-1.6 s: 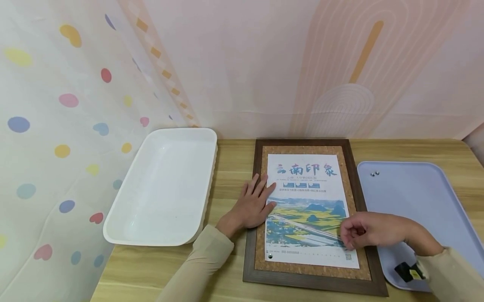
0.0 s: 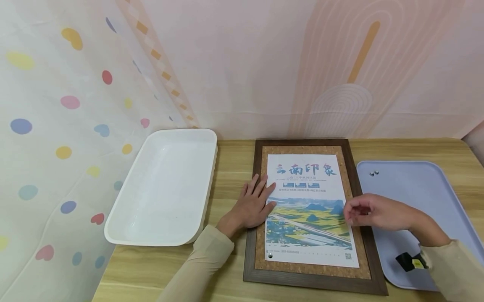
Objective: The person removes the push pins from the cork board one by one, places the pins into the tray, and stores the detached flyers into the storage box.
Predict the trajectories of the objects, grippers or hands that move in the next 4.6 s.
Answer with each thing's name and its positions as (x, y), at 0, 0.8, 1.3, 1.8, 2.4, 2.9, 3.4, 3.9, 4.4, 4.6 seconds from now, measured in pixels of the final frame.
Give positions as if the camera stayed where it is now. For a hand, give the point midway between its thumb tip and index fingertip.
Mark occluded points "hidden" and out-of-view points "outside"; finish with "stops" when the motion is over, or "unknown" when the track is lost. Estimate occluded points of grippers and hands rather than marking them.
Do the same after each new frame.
silver push pin: (349, 223) (358, 202) (371, 185) (381, 180) (385, 173) stops
right hand: (335, 221) (345, 200) (360, 185) (369, 179) (372, 172) stops

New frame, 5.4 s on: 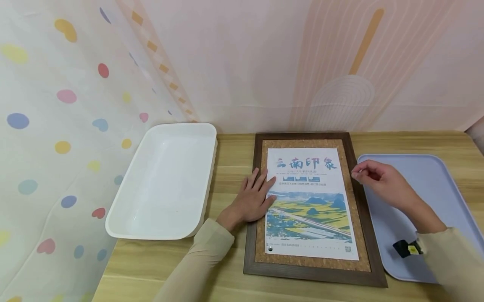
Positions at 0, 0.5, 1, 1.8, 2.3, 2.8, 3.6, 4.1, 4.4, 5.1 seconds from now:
right hand: (341, 175) (321, 190) (300, 206) (269, 230) (260, 243) stops

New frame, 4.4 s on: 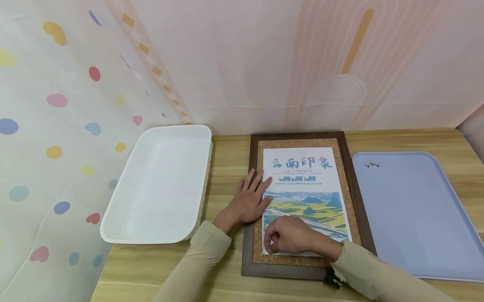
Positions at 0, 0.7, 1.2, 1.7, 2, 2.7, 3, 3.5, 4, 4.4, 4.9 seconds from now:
silver push pin: (269, 250) (269, 250) (270, 251) (270, 250) (272, 255) (275, 244) (278, 242) (282, 240) (287, 237) (290, 234) (295, 230)
right hand: (255, 249) (257, 248) (257, 248) (258, 248) (260, 253) (263, 241) (266, 239) (270, 238) (274, 235) (277, 233) (281, 228)

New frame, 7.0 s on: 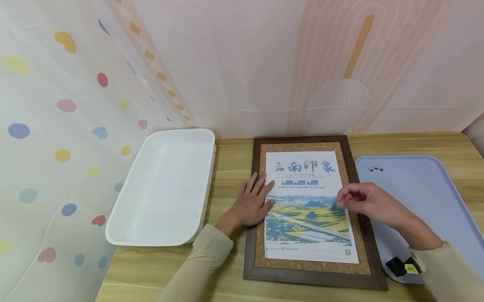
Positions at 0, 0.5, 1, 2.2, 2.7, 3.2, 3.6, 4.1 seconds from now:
silver push pin: (339, 205) (349, 194) (364, 185) (373, 177) (374, 176) (374, 175) hidden hidden
right hand: (326, 203) (338, 192) (354, 182) (363, 175) (363, 173) (362, 171) (343, 168) (323, 162)

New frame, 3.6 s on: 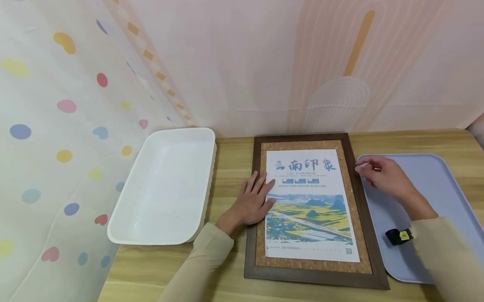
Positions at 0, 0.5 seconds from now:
right hand: (344, 166) (324, 160)

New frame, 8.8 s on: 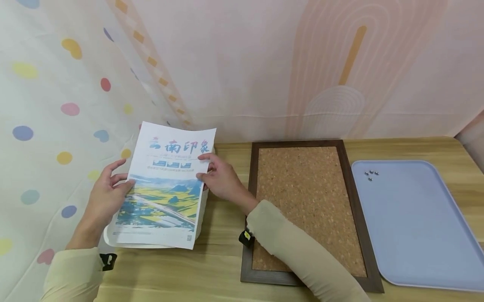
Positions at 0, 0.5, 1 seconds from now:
right hand: (187, 166) (177, 171) (174, 175)

